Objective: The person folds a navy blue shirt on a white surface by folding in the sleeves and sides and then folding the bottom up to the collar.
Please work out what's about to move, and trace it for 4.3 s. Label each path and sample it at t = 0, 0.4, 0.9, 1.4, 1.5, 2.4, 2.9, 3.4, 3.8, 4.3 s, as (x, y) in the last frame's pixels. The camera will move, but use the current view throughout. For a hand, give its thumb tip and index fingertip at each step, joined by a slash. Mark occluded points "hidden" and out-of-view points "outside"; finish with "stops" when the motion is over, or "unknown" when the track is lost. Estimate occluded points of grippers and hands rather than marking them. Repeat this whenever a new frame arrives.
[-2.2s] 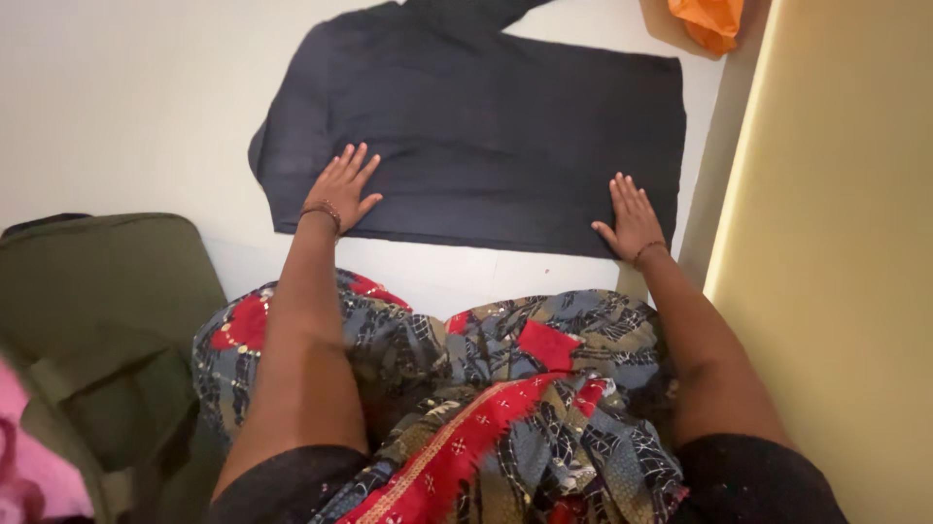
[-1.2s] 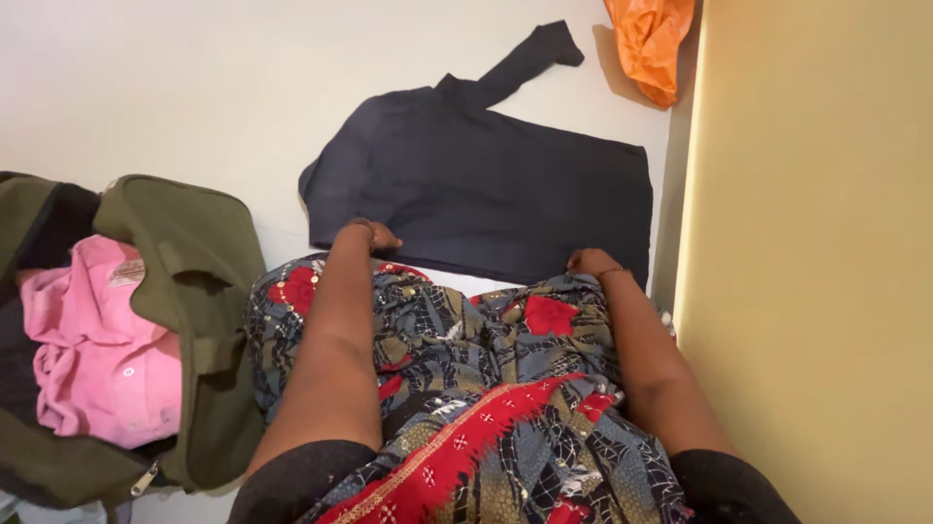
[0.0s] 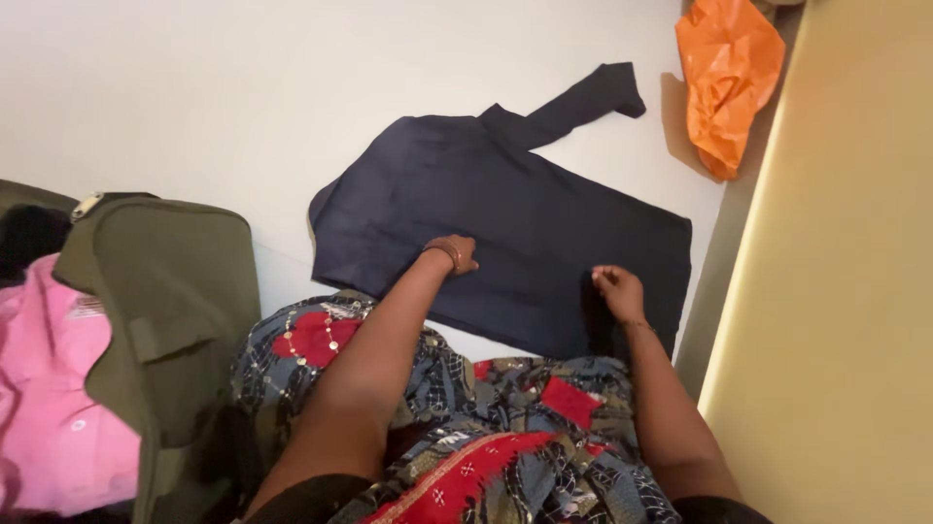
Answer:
navy blue shirt: (496, 233) (492, 226) (478, 249) (493, 257) (491, 260) (512, 285) (507, 291) (502, 288) (499, 289) (494, 297)
left hand: (477, 265)/(470, 249) (483, 270)/(473, 254) (444, 179)/(452, 194) (442, 210)/(425, 203) (441, 207)/(432, 201) (398, 248)/(399, 228) (389, 290)/(375, 289) (303, 242)/(310, 246) (342, 275)/(318, 258) (380, 196)/(369, 175)
right hand: (596, 274)/(594, 272) (564, 131)/(582, 121) (475, 148)/(474, 120) (574, 220)/(574, 207) (621, 207)/(629, 194) (649, 307)/(646, 303) (645, 322)/(642, 320) (634, 330)/(629, 325) (623, 329)/(628, 321) (650, 314)/(678, 292)

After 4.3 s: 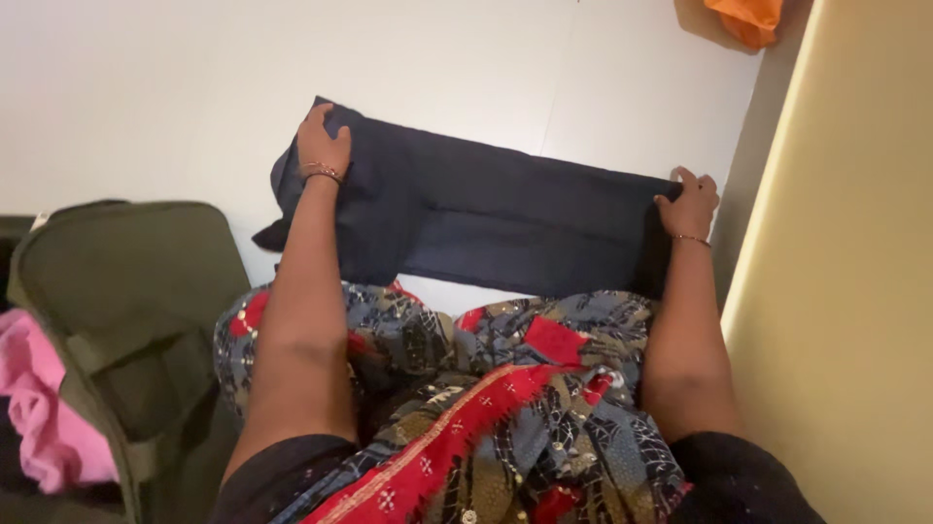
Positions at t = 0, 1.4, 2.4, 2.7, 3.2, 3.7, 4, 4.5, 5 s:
left hand: (345, 127)/(329, 107) (357, 86)/(356, 74) (374, 115)/(352, 78) (382, 116)/(360, 79) (383, 116)/(360, 80) (388, 120)/(365, 84) (385, 117)/(362, 82) stops
right hand: (659, 197)/(687, 167) (712, 184)/(729, 170) (507, 273)/(507, 256) (496, 263)/(495, 245) (489, 274)/(483, 253) (465, 280)/(452, 257) (459, 289)/(452, 269) (482, 218)/(479, 204) (451, 296)/(446, 283)

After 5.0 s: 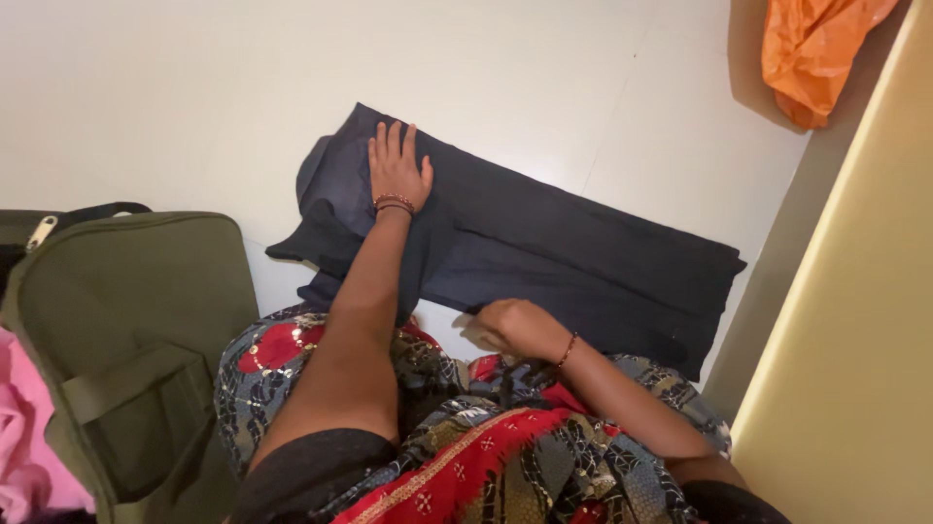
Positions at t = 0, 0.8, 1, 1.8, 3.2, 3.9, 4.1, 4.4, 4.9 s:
left hand: (426, 159)/(410, 126) (423, 164)/(409, 129) (422, 163)/(408, 128) (414, 157)/(394, 121) (417, 156)/(396, 120) (414, 145)/(392, 95) (399, 62)/(376, 25) (436, 158)/(406, 120) (417, 149)/(378, 112)
right hand: (482, 339)/(478, 325) (503, 245)/(504, 198) (565, 262)/(574, 216) (660, 256)/(688, 222) (543, 249)/(551, 213) (616, 263)/(639, 225) (616, 262)/(638, 224) (616, 261)/(637, 222) (629, 263)/(653, 224)

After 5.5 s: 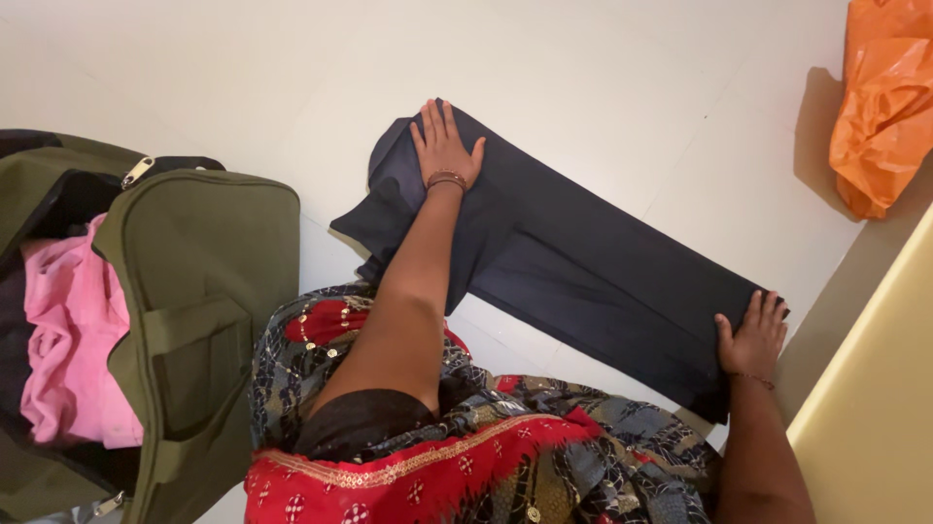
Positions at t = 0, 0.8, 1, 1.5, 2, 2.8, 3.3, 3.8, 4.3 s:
left hand: (482, 138)/(441, 100) (540, 191)/(525, 150) (537, 194)/(525, 152) (520, 174)/(493, 135) (495, 150)/(461, 113) (490, 149)/(456, 113) (445, 120)/(426, 108) (451, 308)/(433, 280) (427, 286)/(425, 279)
right hand: (717, 311)/(761, 287) (603, 244)/(632, 214) (628, 260)/(662, 231) (688, 285)/(734, 270) (697, 288)/(742, 268) (651, 322)/(687, 291) (641, 319)/(674, 287) (628, 305)/(638, 297) (610, 308)/(612, 295)

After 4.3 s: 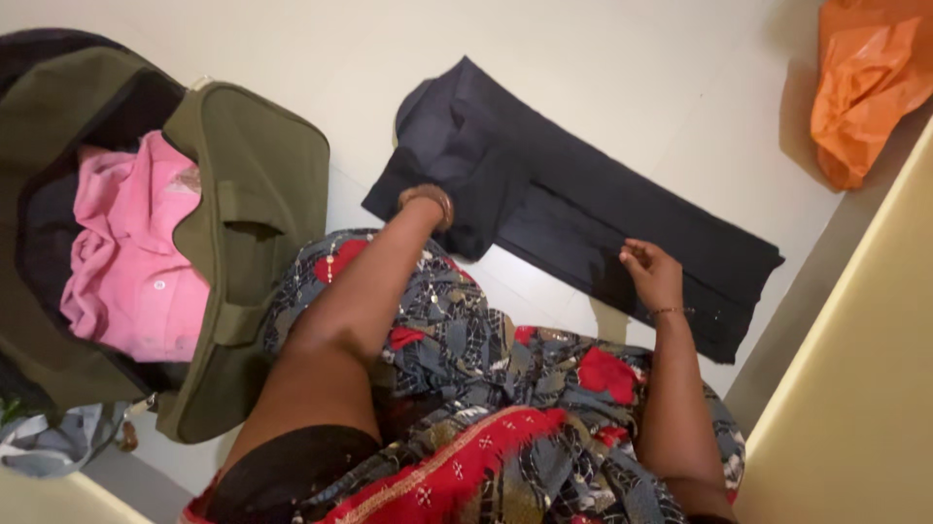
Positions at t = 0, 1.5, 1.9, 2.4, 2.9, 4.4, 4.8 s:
left hand: (437, 223)/(436, 217) (390, 174)/(384, 171) (559, 251)/(567, 227) (474, 172)/(502, 159) (448, 116)/(469, 91) (549, 147)/(538, 134) (533, 187)/(542, 181)
right hand: (623, 254)/(628, 242) (600, 260)/(605, 241) (607, 237)/(589, 235) (623, 258)/(622, 241) (694, 257)/(733, 239) (746, 262)/(785, 240) (773, 266)/(783, 253)

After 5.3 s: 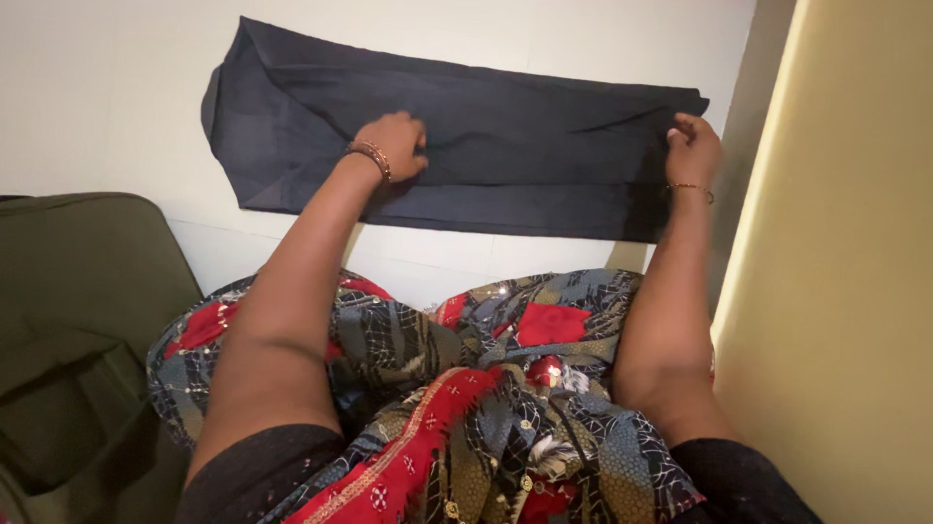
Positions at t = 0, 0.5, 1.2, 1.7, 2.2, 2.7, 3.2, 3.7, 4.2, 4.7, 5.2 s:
left hand: (417, 165)/(416, 140) (335, 92)/(306, 51) (267, 31)/(263, 32) (279, 14)/(264, 16) (432, 104)/(393, 57) (350, 74)/(294, 43) (434, 102)/(401, 62) (423, 115)/(397, 73) (419, 114)/(394, 71) (422, 110)/(398, 67) (406, 105)/(360, 66)
right hand: (669, 131)/(679, 116) (648, 133)/(657, 119) (663, 134)/(665, 129) (669, 132)/(673, 125) (654, 140)/(661, 127) (656, 144)/(660, 129) (630, 126)/(648, 102) (580, 131)/(614, 97) (589, 129)/(617, 99) (595, 122)/(626, 92) (591, 131)/(633, 99)

